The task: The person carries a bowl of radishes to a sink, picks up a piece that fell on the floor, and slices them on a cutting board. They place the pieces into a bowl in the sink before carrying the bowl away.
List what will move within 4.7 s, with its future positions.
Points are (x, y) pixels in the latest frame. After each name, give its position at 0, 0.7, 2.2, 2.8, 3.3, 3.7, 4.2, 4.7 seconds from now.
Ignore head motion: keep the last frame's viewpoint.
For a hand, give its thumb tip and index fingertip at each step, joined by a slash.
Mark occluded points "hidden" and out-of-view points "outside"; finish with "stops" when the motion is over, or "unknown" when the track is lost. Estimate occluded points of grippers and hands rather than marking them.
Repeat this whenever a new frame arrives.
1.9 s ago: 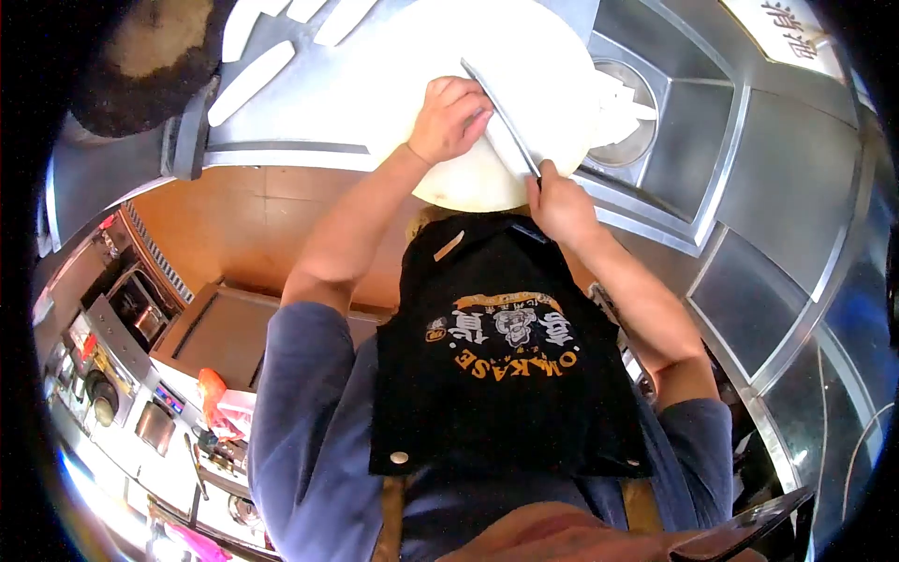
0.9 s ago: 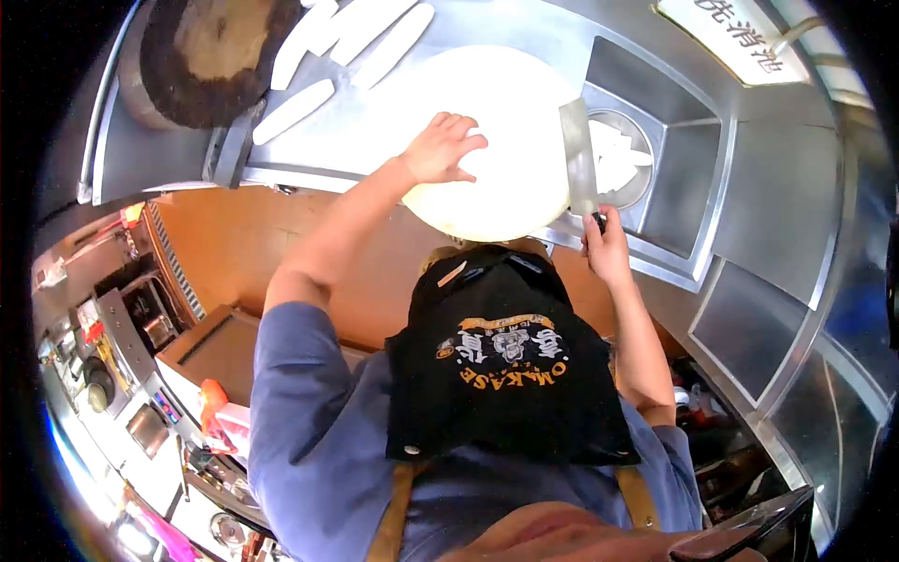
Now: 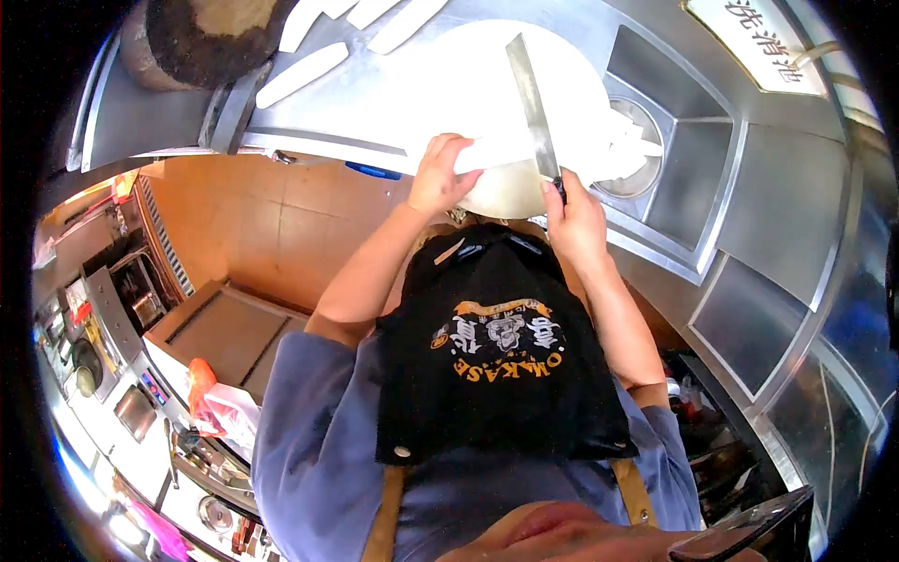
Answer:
steel cleaver with black handle: (534, 110) (548, 116) (534, 110) (527, 113) (494, 79) (530, 119) (527, 134) (608, 179)
long white radish piece: (409, 21) (409, 21) (530, 149) (519, 137) (516, 135) (525, 145) (522, 141) (525, 113)
left hand: (479, 170)/(473, 142) (475, 162)/(474, 129) (529, 141)/(505, 135) (509, 121)/(513, 113) (510, 124)/(512, 115) (514, 133)/(510, 114) (508, 140)/(508, 115) (504, 129)/(533, 101)
right hand: (549, 187)/(561, 170) (546, 172)/(553, 167) (560, 166)/(561, 156) (564, 169)/(574, 169) (521, 129)/(535, 135) (554, 169)/(567, 177) (552, 198)/(559, 192) (608, 239)/(611, 244)

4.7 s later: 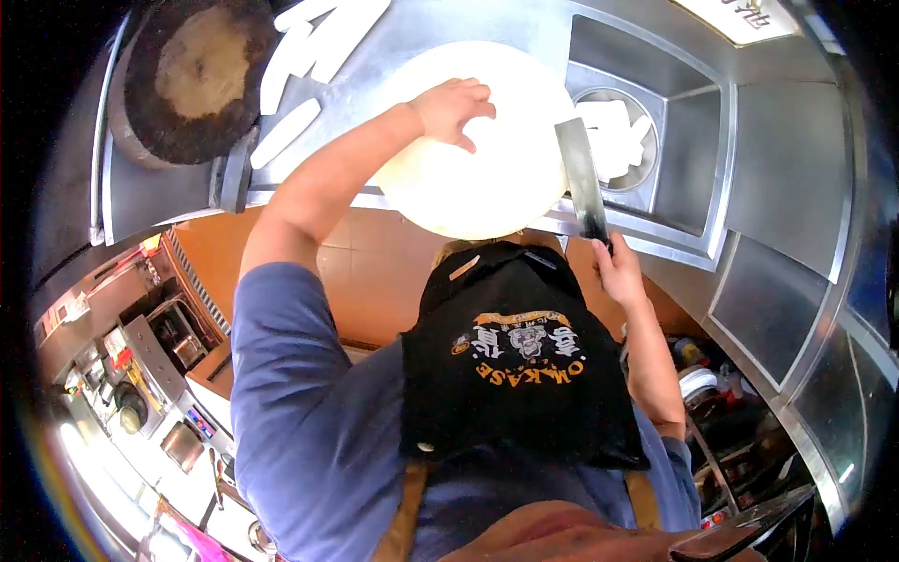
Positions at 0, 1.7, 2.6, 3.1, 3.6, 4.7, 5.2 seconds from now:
steel cleaver with black handle: (583, 180) (673, 173) (464, 118) (450, 131) (424, 111) (467, 141) (587, 176)
long white radish piece: (285, 132) (285, 132) (469, 151) (459, 157) (451, 155) (464, 157) (462, 130)
left hand: (466, 153)/(489, 118) (537, 117)/(522, 83) (463, 137)/(424, 118) (448, 142)/(445, 132) (445, 141)/(443, 133) (451, 149)/(444, 132) (443, 150)/(470, 111)
right hand: (591, 242)/(598, 245) (670, 198)/(675, 195) (503, 176)/(508, 158) (498, 180)/(506, 164) (466, 157)/(483, 153) (501, 195)/(516, 190) (602, 243)/(611, 234)

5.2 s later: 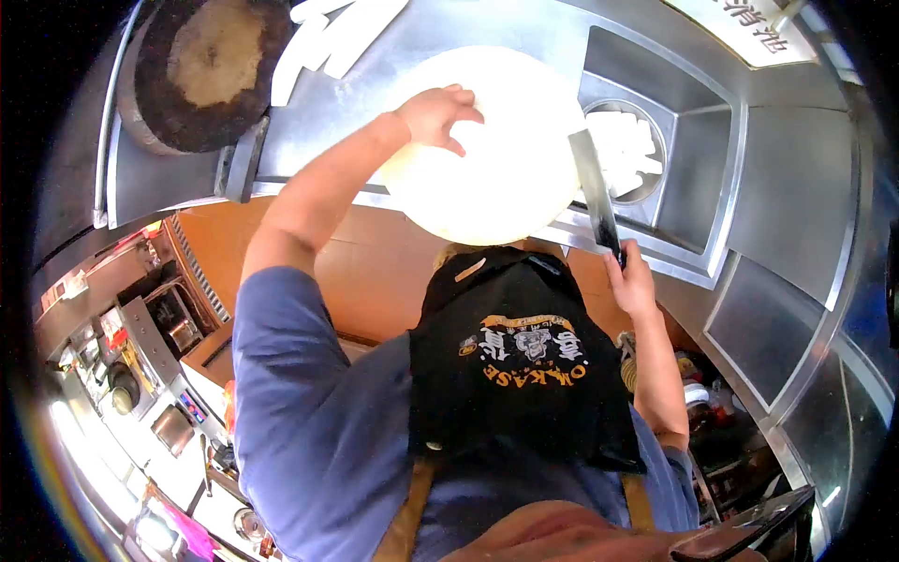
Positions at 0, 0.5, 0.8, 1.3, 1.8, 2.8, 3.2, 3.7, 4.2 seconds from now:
steel cleaver with black handle: (594, 190) (494, 96) (473, 133) (563, 123) (702, 199) (547, 122) (484, 139) (480, 131) (454, 106)
long white radish piece: (473, 136) (458, 168) (446, 175) (494, 136) hidden hidden hidden hidden hidden
long white radish piece: outside outside outside outside outside (493, 159) (482, 170) stops
left hand: (453, 155)/(482, 118) (462, 184)/(447, 157) (456, 188)/(442, 160) (488, 150)/(480, 118) (513, 23)/(509, 8) (487, 180)/(508, 160) (485, 166)/(485, 158) stops
right hand: (604, 257)/(613, 249) (522, 186)/(532, 161) (495, 189)/(505, 177) (563, 180)/(570, 170) (694, 228)/(688, 228) (568, 191)/(571, 179) (520, 198)/(528, 185) (514, 184)/(528, 182) (484, 155)/(504, 156)

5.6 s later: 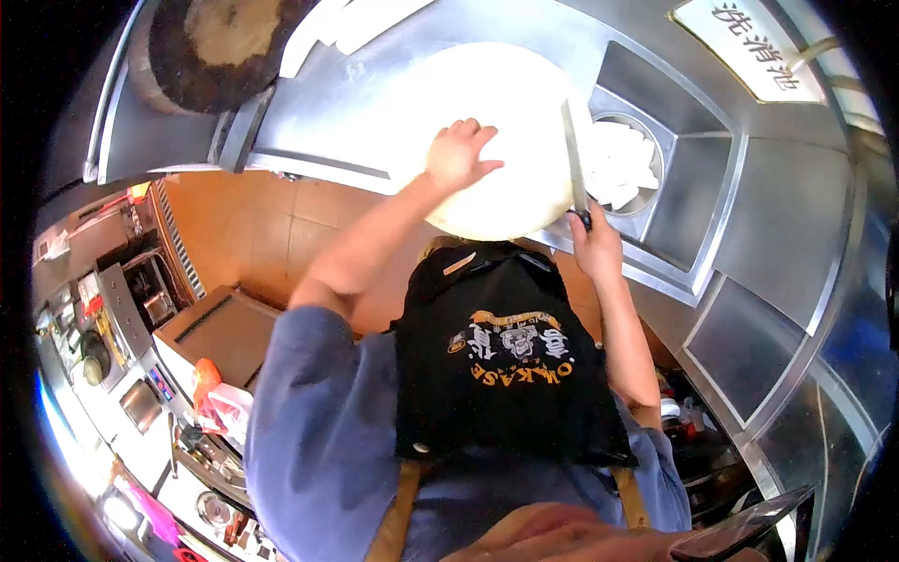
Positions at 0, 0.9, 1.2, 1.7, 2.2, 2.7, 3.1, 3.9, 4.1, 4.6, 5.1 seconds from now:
steel cleaver with black handle: (575, 157) (512, 119) (606, 139) (710, 208) (648, 201) (539, 127) (503, 131) (477, 126) (468, 113) (443, 91) (437, 87)
long white radish piece: (492, 152) (486, 164) (527, 140) hidden hidden hidden hidden hidden hidden hidden hidden
long white radish piece: (382, 20) (382, 20) (382, 20) (382, 20) (399, 9) (430, 94) (506, 172) (496, 171) (496, 168) (485, 173) (495, 171)
left hand: (497, 164)/(495, 132) (460, 172)/(460, 144) (509, 152)/(511, 123) (574, 106)/(573, 83) (382, 35)/(364, 16) (448, 115)/(436, 115) (497, 174)/(475, 176) (479, 152)/(479, 145) stops
right hand: (575, 218)/(587, 205) (513, 176)/(520, 168) (594, 189)/(597, 182) (689, 237)/(682, 241) (634, 248)/(629, 249) (548, 199)/(553, 184) (538, 187)/(539, 173) (516, 182)/(527, 183) (507, 167)/(521, 173) (476, 139)/(497, 142) (472, 135)/(495, 137)

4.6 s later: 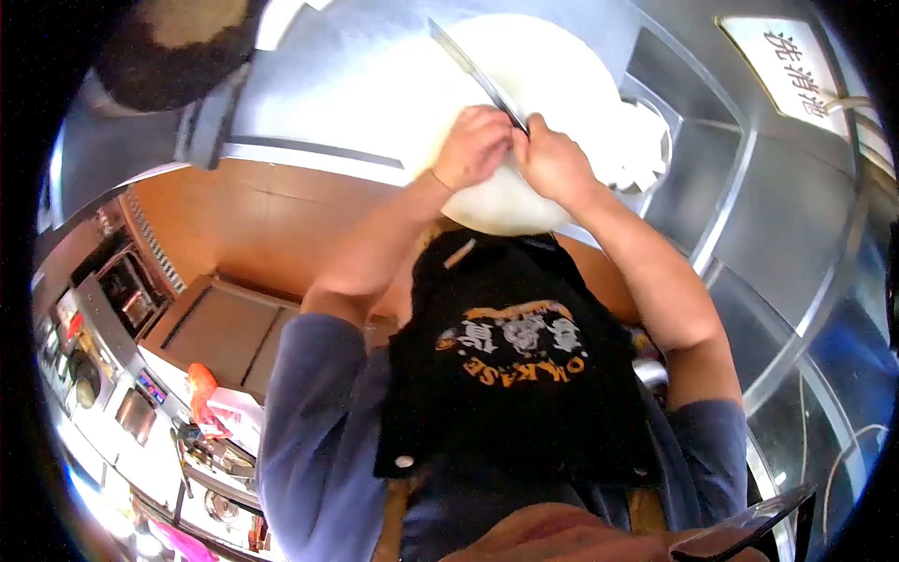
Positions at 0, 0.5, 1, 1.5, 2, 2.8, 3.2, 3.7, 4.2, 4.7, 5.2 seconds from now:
steel cleaver with black handle: (475, 73) (471, 68) (486, 80) (511, 106) (539, 150) (649, 206) (614, 142) (549, 98) (573, 130) (604, 200) (669, 190)
long white radish piece: (514, 166) (524, 167) (534, 174) (530, 164) (537, 172) (543, 137) (531, 156) (509, 156) (501, 152) (611, 167) hidden
left hand: (509, 146)/(514, 136) (508, 149)/(514, 137) (517, 150)/(519, 142) (524, 156)/(523, 145) (527, 162)/(526, 146) (514, 148)/(544, 119) (529, 170)/(526, 123) (502, 179)/(484, 144) (494, 173)/(482, 130) (601, 189)/(608, 156) (644, 174)/(649, 154)
right hand: (516, 135)/(533, 136) (513, 131)/(535, 133) (531, 141)/(551, 142) (546, 167)/(563, 168) (563, 214)/(577, 215) (645, 265)/(640, 267) (613, 205)/(620, 190) (565, 199)/(571, 178) (586, 210)/(582, 200) (604, 231)/(593, 225) (668, 214)/(662, 216)

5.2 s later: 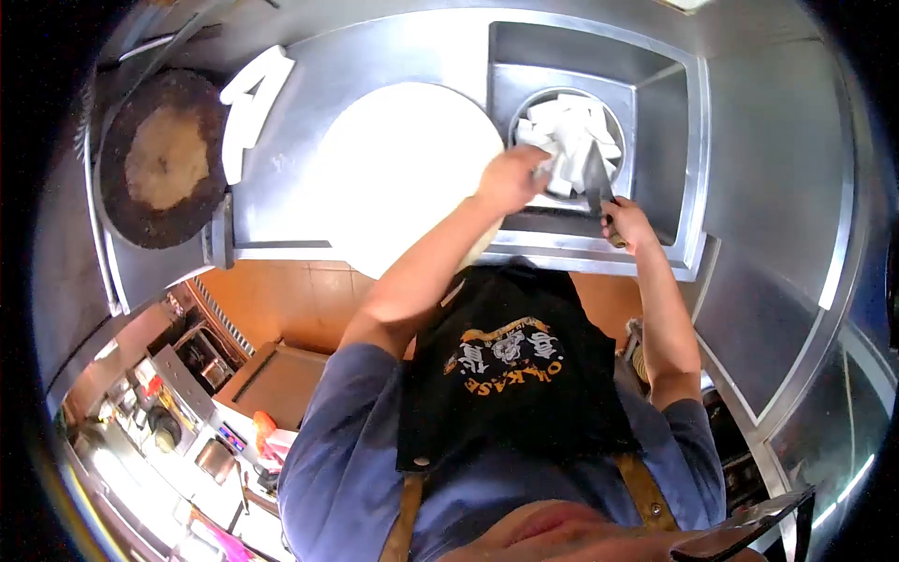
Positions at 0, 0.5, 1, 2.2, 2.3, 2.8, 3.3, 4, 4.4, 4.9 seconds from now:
steel cleaver with black handle: (597, 177) (605, 203) (499, 157) (366, 197) (359, 192) (343, 161) (345, 168) (380, 194) (377, 189) (420, 209)
long white radish piece: (264, 98) (267, 95) (291, 129) (406, 217) (408, 218) (405, 219) (402, 217) (410, 219) (408, 220) (404, 212)
left hand: (535, 175)/(533, 151) (271, 123)/(250, 110) (297, 135)/(295, 138) (385, 206)/(381, 201) (386, 205)/(381, 201) (388, 204)/(382, 198) (386, 204)/(381, 199) (385, 202)/(381, 198) (388, 201)/(383, 197) (381, 215)/(377, 188)
right hand: (603, 205)/(601, 210) (611, 251)/(608, 252) (505, 235)/(510, 216) (405, 241)/(421, 236) (396, 233)/(416, 231) (383, 203)/(403, 201) (385, 216)/(406, 202) (415, 248)/(440, 231) (420, 246)/(444, 230) (464, 271)/(480, 256)

